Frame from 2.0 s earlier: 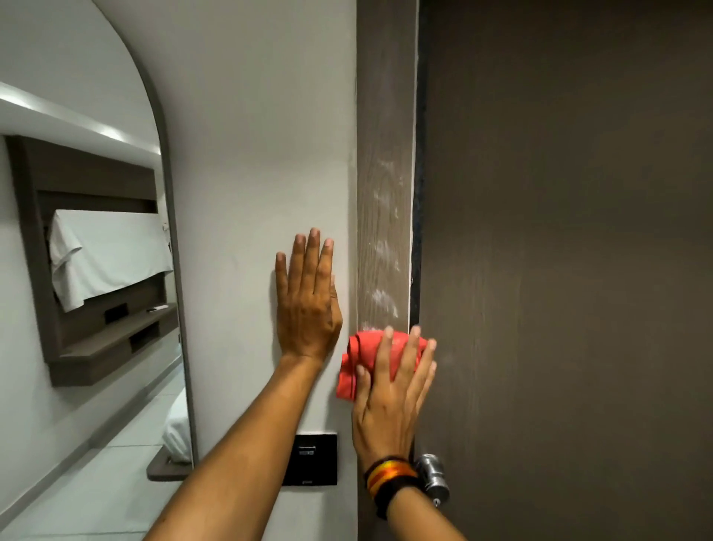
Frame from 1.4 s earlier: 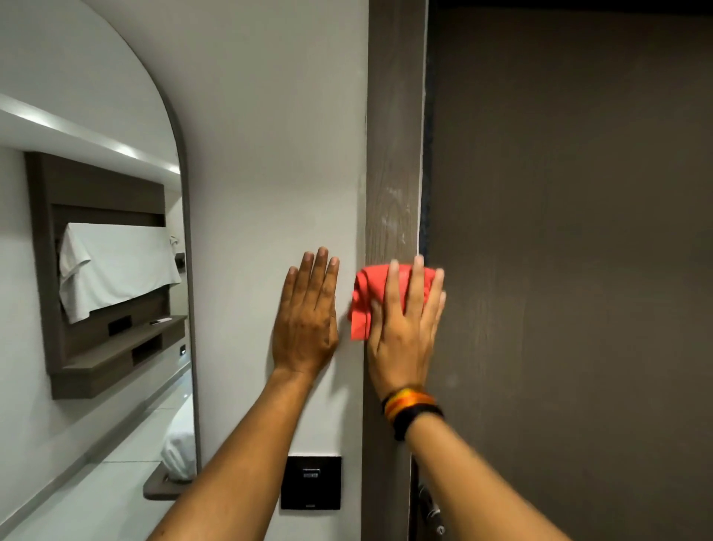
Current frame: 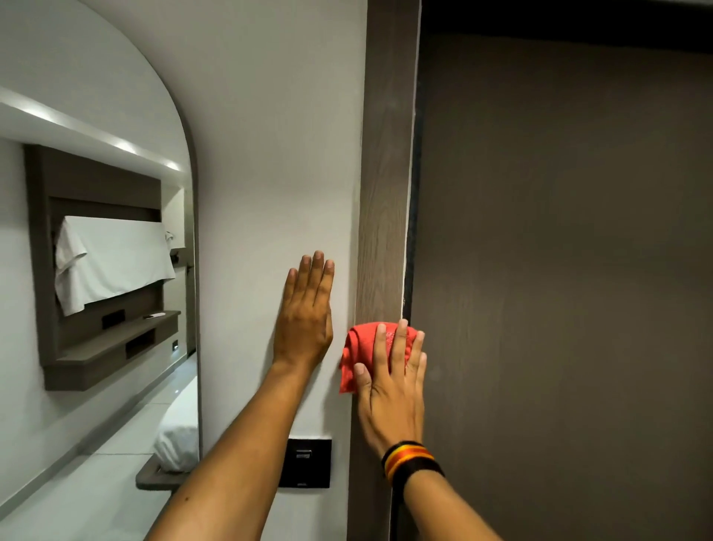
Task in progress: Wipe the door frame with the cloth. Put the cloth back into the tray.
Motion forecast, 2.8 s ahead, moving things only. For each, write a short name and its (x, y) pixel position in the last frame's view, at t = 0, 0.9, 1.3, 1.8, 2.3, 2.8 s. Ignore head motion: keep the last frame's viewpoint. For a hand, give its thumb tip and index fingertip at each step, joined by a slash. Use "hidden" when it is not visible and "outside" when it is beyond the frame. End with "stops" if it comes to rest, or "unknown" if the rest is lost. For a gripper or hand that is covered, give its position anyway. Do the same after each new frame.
red folded cloth: (379, 354) (411, 362) (621, 417) outside outside outside
left hand: (318, 299)/(324, 261) (381, 355)/(379, 341) (587, 403)/(581, 391) outside outside outside
right hand: (362, 363)/(386, 326) (414, 366)/(429, 354) (656, 424)/(651, 408) outside outside outside

